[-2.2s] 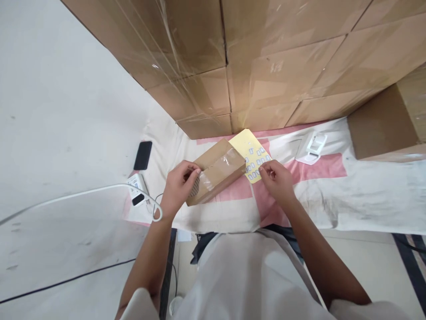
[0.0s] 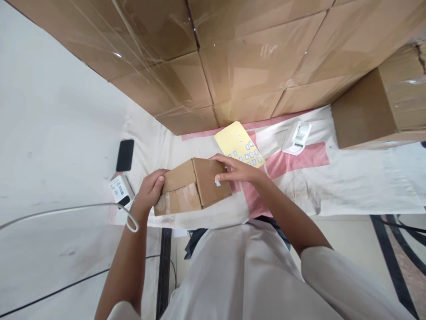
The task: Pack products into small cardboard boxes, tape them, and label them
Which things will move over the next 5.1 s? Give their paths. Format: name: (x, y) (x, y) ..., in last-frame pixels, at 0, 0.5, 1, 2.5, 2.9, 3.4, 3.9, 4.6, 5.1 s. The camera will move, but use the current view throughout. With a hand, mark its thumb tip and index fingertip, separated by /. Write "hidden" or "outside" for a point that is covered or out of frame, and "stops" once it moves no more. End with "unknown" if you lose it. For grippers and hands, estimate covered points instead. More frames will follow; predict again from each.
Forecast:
small cardboard box: (193, 186) (193, 200) hidden (392, 149) stops
small cardboard box: hidden hidden hidden (137, 82) (110, 121) (209, 183) (208, 181) (210, 185) (216, 231)
red snack bag: hidden hidden hidden (125, 98) (89, 152) (195, 214) (203, 198) (217, 171) (217, 194)
left hand: (164, 175)/(172, 175) (180, 177)/(182, 178) (181, 177)/(182, 174) (110, 82)/(114, 82) (117, 154)/(104, 138) (186, 215)/(183, 200) unknown
right hand: (215, 178)/(207, 166) (224, 227)/(221, 176) unknown

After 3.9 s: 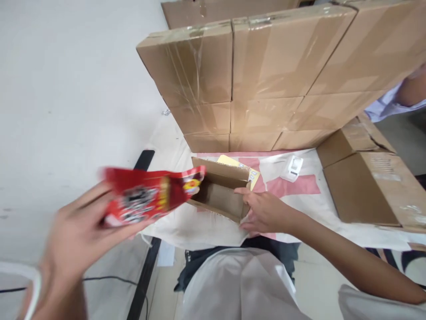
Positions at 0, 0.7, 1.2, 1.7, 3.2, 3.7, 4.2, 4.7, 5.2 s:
small cardboard box: (220, 189) (221, 193) (224, 231) (220, 246) (208, 251) (212, 240) (219, 213) (201, 207) (197, 194)
red snack bag: (211, 207) (226, 184) (226, 202) (225, 227) (219, 244) (220, 230) (220, 216) (208, 201) (205, 194)
right hand: (242, 226)/(243, 207) (251, 195)/(260, 193) (251, 203)/(260, 200) (269, 234)/(269, 228) (241, 253)/(232, 212) (248, 235)/(237, 211) (254, 205)/(256, 194) (238, 206)/(233, 190) (232, 198)/(232, 177)

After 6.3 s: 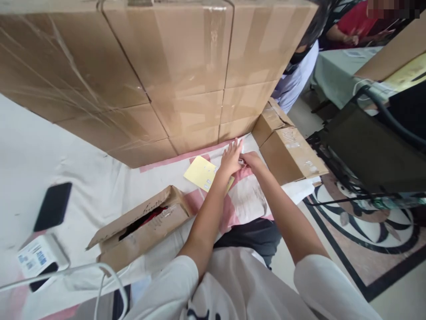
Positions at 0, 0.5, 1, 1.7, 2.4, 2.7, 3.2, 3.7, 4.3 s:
small cardboard box: (141, 229) (141, 229) (141, 229) (141, 229) (149, 227) (150, 221) (150, 218) (156, 212) (155, 213)
left hand: (243, 167)/(243, 141) (243, 167)/(240, 144) (241, 166)/(242, 146) (239, 187)/(240, 175) (115, 251)/(124, 245) (137, 230)/(136, 225) (134, 216)/(138, 201) (130, 214)/(139, 203) (130, 215)/(138, 204)
right hand: (237, 153)/(241, 159) (244, 160)/(251, 169) (243, 168)/(247, 177) (243, 194)/(242, 198) (162, 222)/(151, 202) (157, 223)/(149, 202) (156, 224)/(150, 204) (214, 181)/(207, 180) (211, 181)/(213, 179)

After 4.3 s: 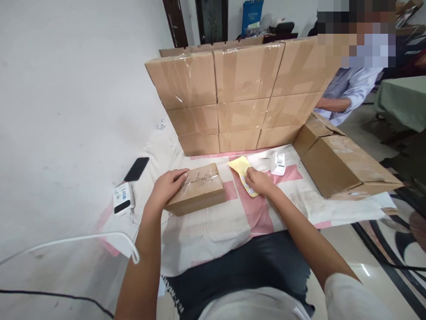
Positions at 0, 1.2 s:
right hand: (247, 176)/(248, 176) (228, 181)/(227, 183)

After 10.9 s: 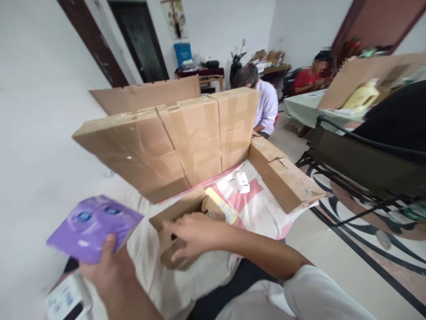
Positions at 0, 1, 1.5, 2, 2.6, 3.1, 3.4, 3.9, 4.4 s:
small cardboard box: (185, 229) (196, 231) (194, 236) (189, 232) (196, 233) (169, 241) (162, 242) (173, 236) (172, 236)
purple soft packet: (95, 228) (189, 237) (190, 244) (183, 233) hidden hidden hidden hidden hidden
left hand: (114, 231)/(85, 227) (189, 273)/(194, 272) (186, 275)/(192, 272) (174, 258)/(168, 242) (199, 254)/(191, 232) (168, 267)/(157, 246) (156, 271)/(142, 253) (175, 260)/(167, 240) (175, 260)/(167, 236)
right hand: (170, 263)/(165, 229) (204, 239)/(179, 224) (197, 247)/(186, 237) (194, 216)/(184, 219) (250, 182)/(247, 183) (244, 182)/(246, 184) (241, 182)/(245, 184) (242, 178)/(250, 185) (245, 186)/(253, 193)

